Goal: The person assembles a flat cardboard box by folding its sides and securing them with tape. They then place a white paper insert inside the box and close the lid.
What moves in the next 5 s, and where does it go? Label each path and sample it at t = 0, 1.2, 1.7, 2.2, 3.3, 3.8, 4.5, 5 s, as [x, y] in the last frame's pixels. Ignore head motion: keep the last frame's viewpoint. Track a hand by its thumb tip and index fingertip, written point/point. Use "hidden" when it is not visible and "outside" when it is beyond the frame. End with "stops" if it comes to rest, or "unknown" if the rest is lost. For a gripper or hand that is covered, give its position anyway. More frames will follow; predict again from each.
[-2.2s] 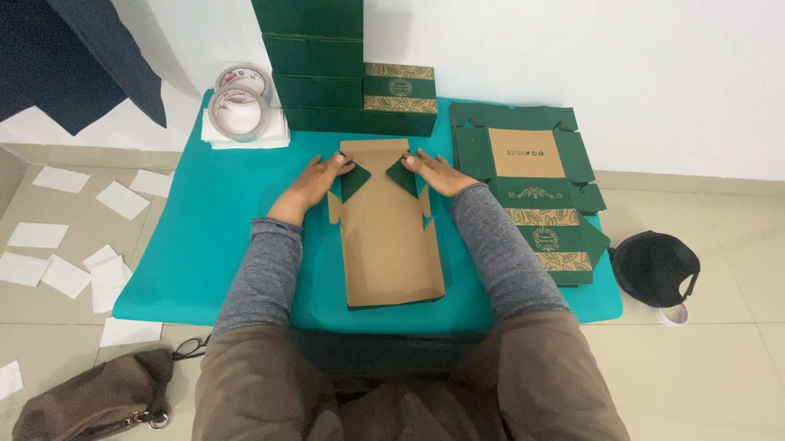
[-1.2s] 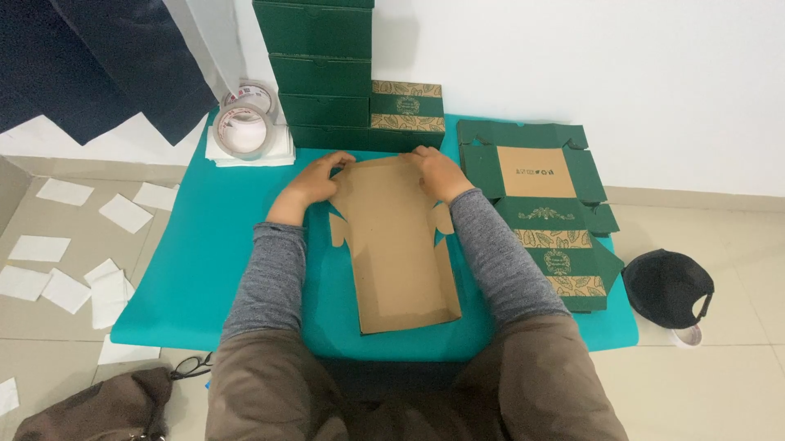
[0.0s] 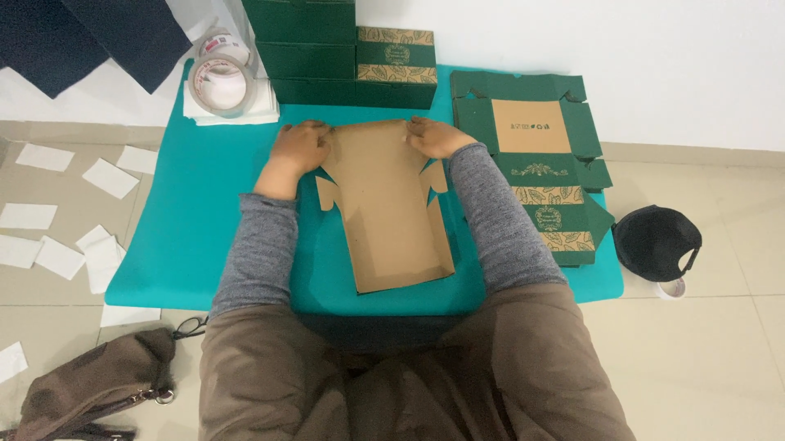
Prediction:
green and brown cardboard box: [388, 208] [388, 212] [392, 225] [395, 229] [395, 240] [399, 234] [416, 224] [429, 207]
left hand: [325, 140]/[331, 127] [321, 190]/[326, 184] [330, 218]/[330, 207] [340, 248]/[339, 243] [434, 306]/[438, 279] [433, 309]/[440, 282] [413, 302]/[438, 286] [398, 281]/[412, 272]
right hand: [408, 137]/[408, 127] [442, 172]/[434, 163] [442, 209]/[439, 197] [446, 236]/[443, 225] [450, 231]/[444, 220] [450, 248]/[442, 238] [464, 244]/[453, 244] [442, 245]/[439, 248]

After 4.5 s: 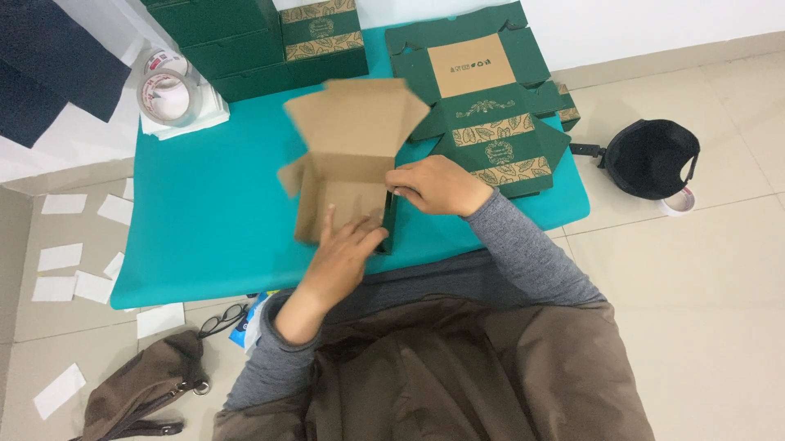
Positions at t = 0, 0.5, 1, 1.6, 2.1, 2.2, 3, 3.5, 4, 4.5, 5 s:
green and brown cardboard box: [350, 178] [363, 161] stops
left hand: [365, 252]/[385, 233] [353, 237]/[363, 226] [351, 236]/[361, 211] [366, 219]/[369, 209] [366, 216]/[371, 212] [368, 215]/[372, 213] [369, 214]/[373, 214] [365, 213]/[371, 211] [368, 213]/[374, 211] [368, 215]/[372, 220] [368, 215]/[373, 213]
right hand: [399, 188]/[390, 190] [380, 193]/[378, 197] [375, 197]/[374, 202] [381, 196]/[379, 196] [404, 185]/[383, 191] [403, 185]/[385, 192] [396, 188]/[383, 195] [395, 193]/[385, 200] [397, 188]/[384, 198] [426, 205]/[418, 171] [412, 192]/[395, 189]

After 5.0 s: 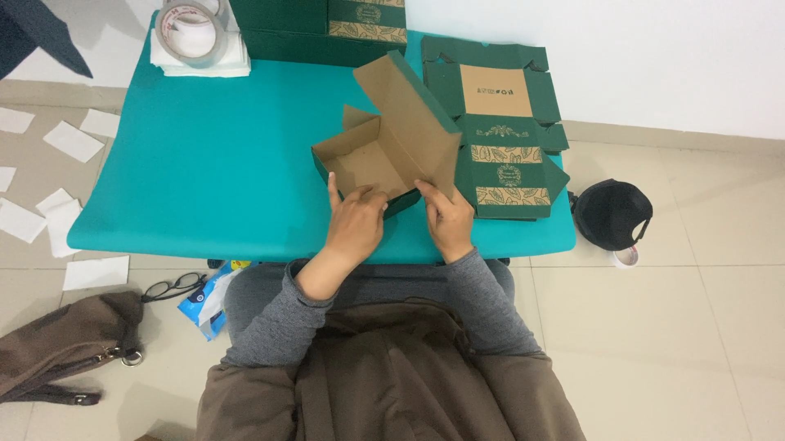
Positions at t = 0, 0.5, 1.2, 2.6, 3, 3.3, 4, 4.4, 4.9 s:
right hand: [429, 192]/[415, 186] [422, 189]/[411, 186] [421, 188]/[406, 186] [410, 187]/[399, 191] [413, 188]/[404, 192] [439, 183]/[427, 186] [414, 192]/[402, 192] [418, 191]/[408, 189] [410, 197]/[399, 199]

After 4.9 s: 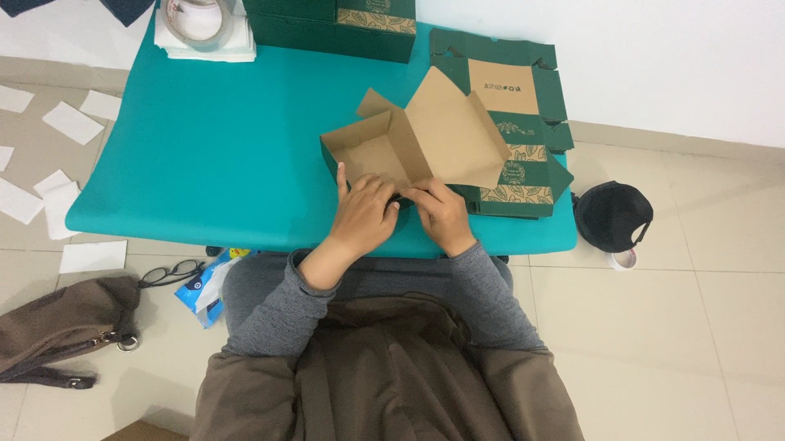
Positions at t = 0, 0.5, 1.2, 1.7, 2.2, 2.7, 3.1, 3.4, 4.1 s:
green and brown cardboard box: [396, 145] [397, 142] [373, 155] [375, 149] [364, 143] [372, 140] stops
left hand: [397, 202]/[394, 199] [390, 206]/[389, 198] [297, 154]/[294, 142] [310, 131]/[307, 99] [331, 203]/[338, 193] [352, 200]/[347, 196] [361, 189]/[352, 184] [366, 186]/[356, 186] [370, 180]/[357, 186]
right hand: [415, 191]/[403, 192] [405, 194]/[392, 189] [427, 178]/[410, 180] [352, 207]/[343, 202] [422, 178]/[407, 175] [391, 195]/[382, 196] [394, 194]/[385, 194] [394, 195]/[384, 194] [400, 195]/[386, 188]

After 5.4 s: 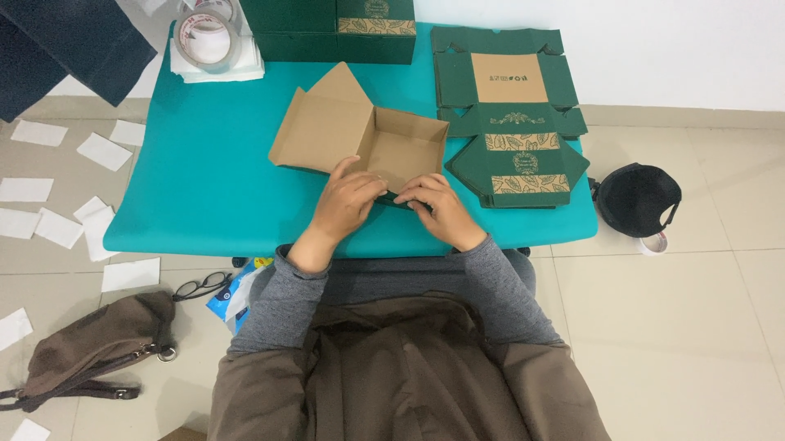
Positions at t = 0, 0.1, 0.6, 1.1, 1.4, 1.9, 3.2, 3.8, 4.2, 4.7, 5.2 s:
green and brown cardboard box: [380, 140] [380, 141] [381, 144] [378, 145] [362, 145] [375, 163] [378, 158] stops
left hand: [382, 190]/[383, 189] [390, 195]/[394, 196] [392, 215]/[403, 178] [346, 220]/[345, 208] [329, 159]/[306, 152] [339, 137]/[332, 121] [411, 67]/[430, 43] [284, 94]/[299, 82] [345, 43]/[345, 57] [362, 70]/[362, 67] [311, 52]/[329, 50]
right hand: [409, 200]/[397, 200] [406, 200]/[395, 203] [411, 197]/[402, 191] [413, 190]/[406, 186] [372, 210]/[363, 205] [420, 130]/[415, 123] [408, 108]/[410, 113] [412, 118]/[412, 107] [391, 29]/[394, 44] [378, 66]/[374, 67] [410, 58]/[409, 57]

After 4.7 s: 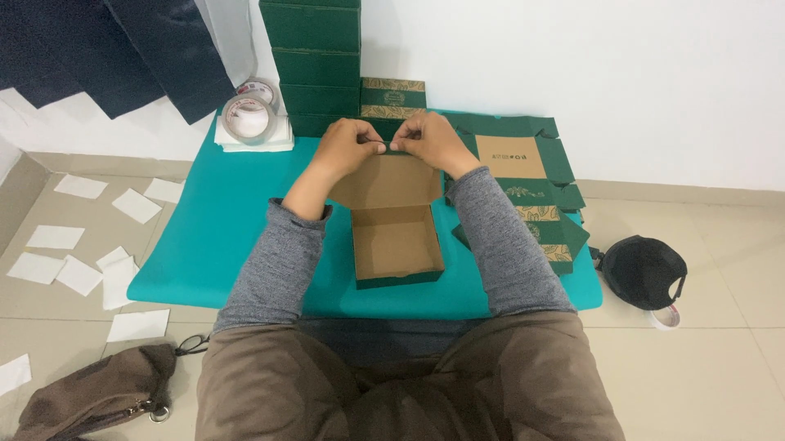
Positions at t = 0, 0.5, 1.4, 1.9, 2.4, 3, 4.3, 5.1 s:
green and brown cardboard box: [392, 220] [393, 220] [393, 223] [397, 219] [397, 224] [395, 235] [401, 227] [412, 220]
clear tape roll: [248, 119] [248, 119] [248, 119] [248, 119] [248, 119] [248, 119] [259, 179] [262, 183]
left hand: [381, 149]/[381, 146] [339, 133]/[354, 132] [357, 185]/[356, 164] [362, 189]/[359, 164] [359, 188]/[349, 158] [355, 218]/[353, 194] [259, 202]/[258, 198] [274, 140]/[276, 138]
right hand: [395, 146]/[392, 147] [423, 140]/[422, 139] [330, 221]/[333, 164] [361, 252]/[359, 201] [437, 174]/[445, 154] [441, 204]/[443, 201] [454, 180]/[454, 189] [462, 166]/[461, 171]

